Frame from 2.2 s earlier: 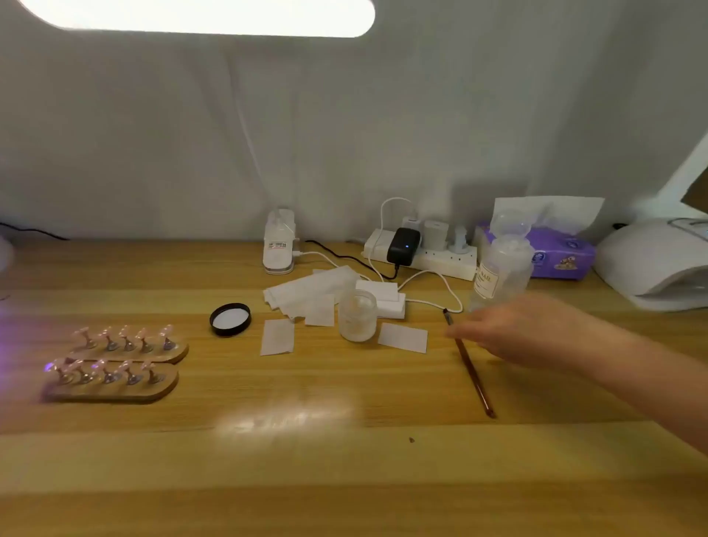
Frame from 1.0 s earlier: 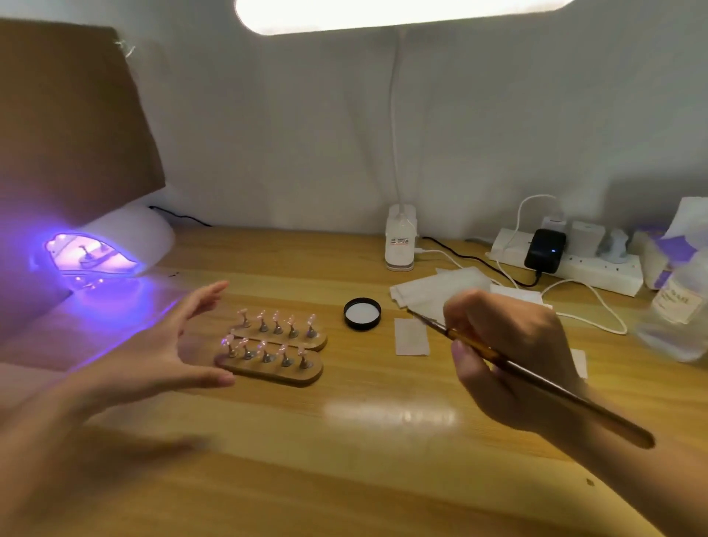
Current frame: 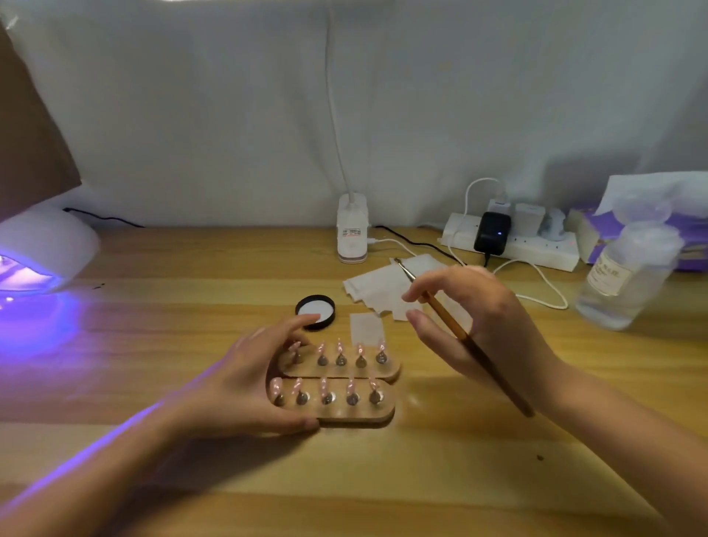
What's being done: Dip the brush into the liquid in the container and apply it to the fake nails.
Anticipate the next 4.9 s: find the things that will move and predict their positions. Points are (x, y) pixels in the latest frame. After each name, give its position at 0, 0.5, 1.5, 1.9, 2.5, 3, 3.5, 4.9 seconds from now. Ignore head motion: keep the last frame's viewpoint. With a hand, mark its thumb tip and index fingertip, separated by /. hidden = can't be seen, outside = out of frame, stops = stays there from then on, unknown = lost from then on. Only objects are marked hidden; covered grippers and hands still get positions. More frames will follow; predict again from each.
brown-handled nail brush: (465, 339) (618, 286) (457, 249) (462, 252) (514, 252) (530, 260) (519, 265) (516, 386)
oval wooden nail holder base: (331, 403) (436, 389) (463, 381) (462, 381) (465, 382) (469, 384) (470, 384) (465, 399)
oval wooden nail holder base: (342, 364) (441, 353) (464, 346) stops
pink fake nail on metal stand: (277, 391) (383, 380) (412, 370) (411, 370) (412, 372) (413, 371) (413, 372) (416, 365)
left hand: (320, 431)/(327, 318) (432, 417)/(425, 312) (451, 395)/(419, 361) (451, 395)/(419, 370) (446, 403)/(415, 375) (441, 403)/(417, 372) (444, 402)/(420, 373) (423, 374)/(433, 369)
right hand: (403, 308)/(401, 293) (598, 229)/(540, 263) (435, 256)/(464, 268) (439, 260)/(469, 272) (506, 229)/(514, 257) (522, 243)/(534, 265) (515, 248)/(524, 265) (516, 371)/(466, 385)

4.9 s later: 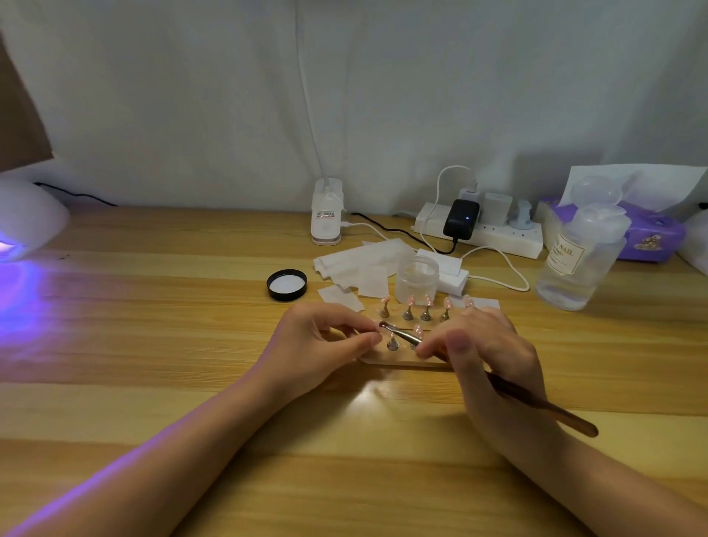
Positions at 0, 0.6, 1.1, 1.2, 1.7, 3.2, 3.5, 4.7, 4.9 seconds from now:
brown-handled nail brush: (487, 378) (478, 370) (474, 366) (476, 368) (476, 364) (481, 367) (491, 364) (479, 370) (490, 358)
right hand: (458, 320)/(419, 346) (443, 317)/(413, 345) (439, 318)/(408, 339) (442, 317)/(410, 343) (446, 316)/(411, 342) (450, 318)/(414, 335) (462, 312)/(424, 346) (444, 318)/(411, 344) (462, 308)/(422, 337)

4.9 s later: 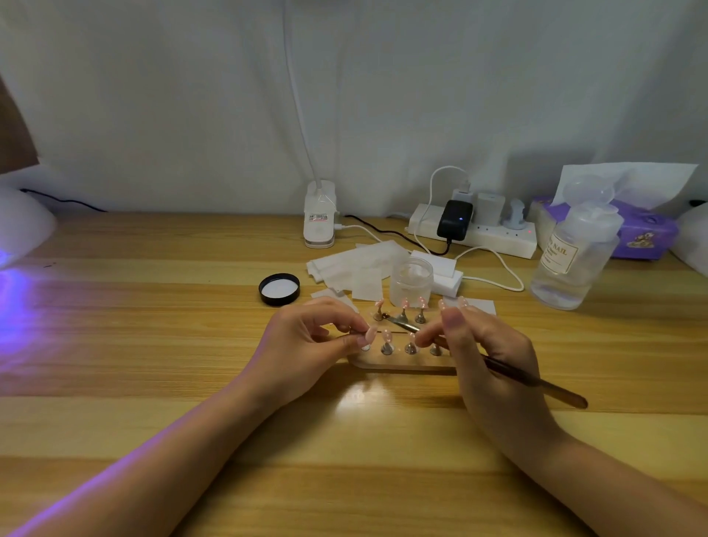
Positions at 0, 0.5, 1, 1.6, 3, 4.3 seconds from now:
brown-handled nail brush: (485, 361) (485, 367) (476, 378) (474, 376) (477, 373) (474, 363)
right hand: (456, 311)/(416, 340) (451, 312)/(413, 342) (436, 324)/(404, 351) (436, 323)/(404, 348) (442, 319)/(409, 345) (441, 318)/(405, 336)

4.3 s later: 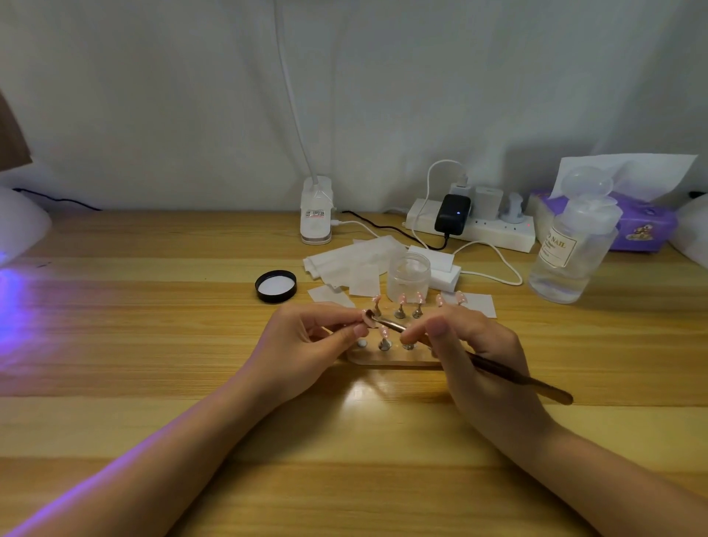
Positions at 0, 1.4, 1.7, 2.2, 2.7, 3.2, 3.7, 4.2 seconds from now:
brown-handled nail brush: (470, 358) (495, 360) (485, 361) (470, 358) (483, 360) (486, 361) (494, 362) (494, 360)
left hand: (364, 328)/(380, 316) (365, 333)/(379, 327) (365, 332)/(379, 331) (367, 331)/(382, 332) stops
right hand: (437, 313)/(401, 331) (461, 301)/(422, 352) (444, 306)/(411, 350) (439, 310)/(402, 343) (456, 307)/(413, 346) (451, 303)/(414, 351) (461, 302)/(423, 351) (469, 303)/(421, 351)

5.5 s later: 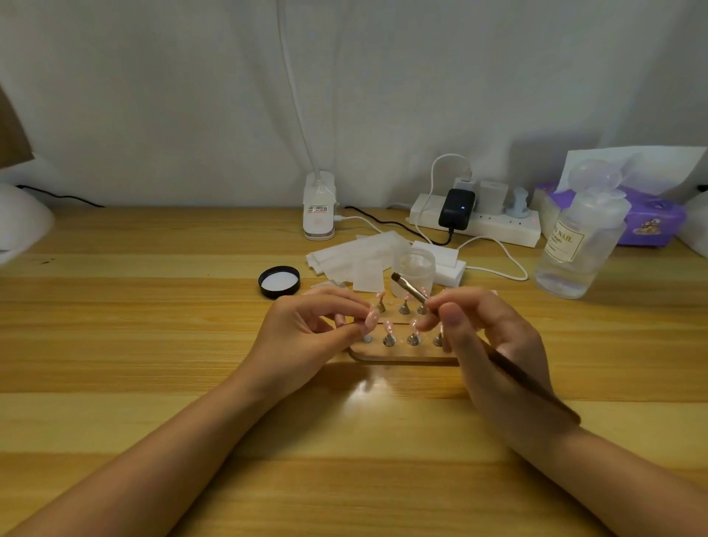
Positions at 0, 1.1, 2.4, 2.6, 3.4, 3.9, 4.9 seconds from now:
brown-handled nail brush: (486, 349) (476, 364) (497, 377) (474, 366) (481, 363) (492, 374) (485, 370)
right hand: (449, 307)/(425, 304) (439, 310)/(403, 336) (454, 311)/(416, 359) (434, 314)/(402, 343) (438, 311)/(408, 344) (460, 309)/(417, 353) (448, 310)/(409, 351)

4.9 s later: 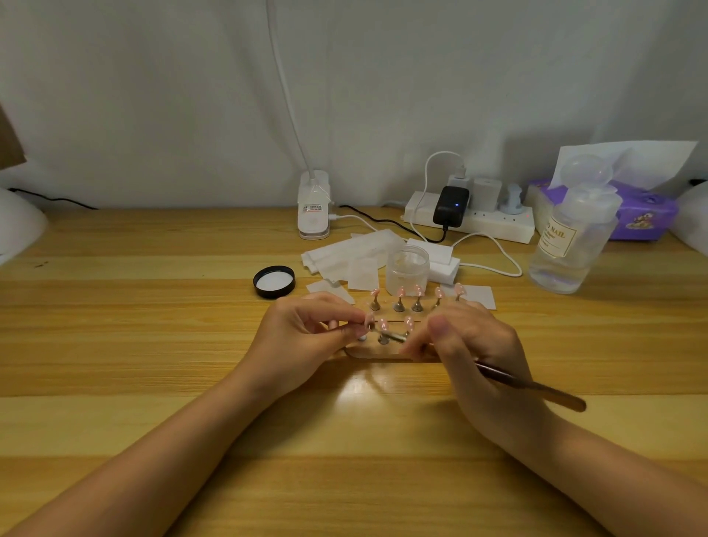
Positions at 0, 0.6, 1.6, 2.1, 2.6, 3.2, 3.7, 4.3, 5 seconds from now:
right hand: (439, 306)/(403, 348) (428, 308)/(401, 337) (419, 314)/(399, 341) (429, 310)/(403, 351) (417, 315)/(399, 335) (431, 311)/(406, 342) (438, 308)/(405, 354) (435, 303)/(402, 340) (432, 310)/(403, 327)

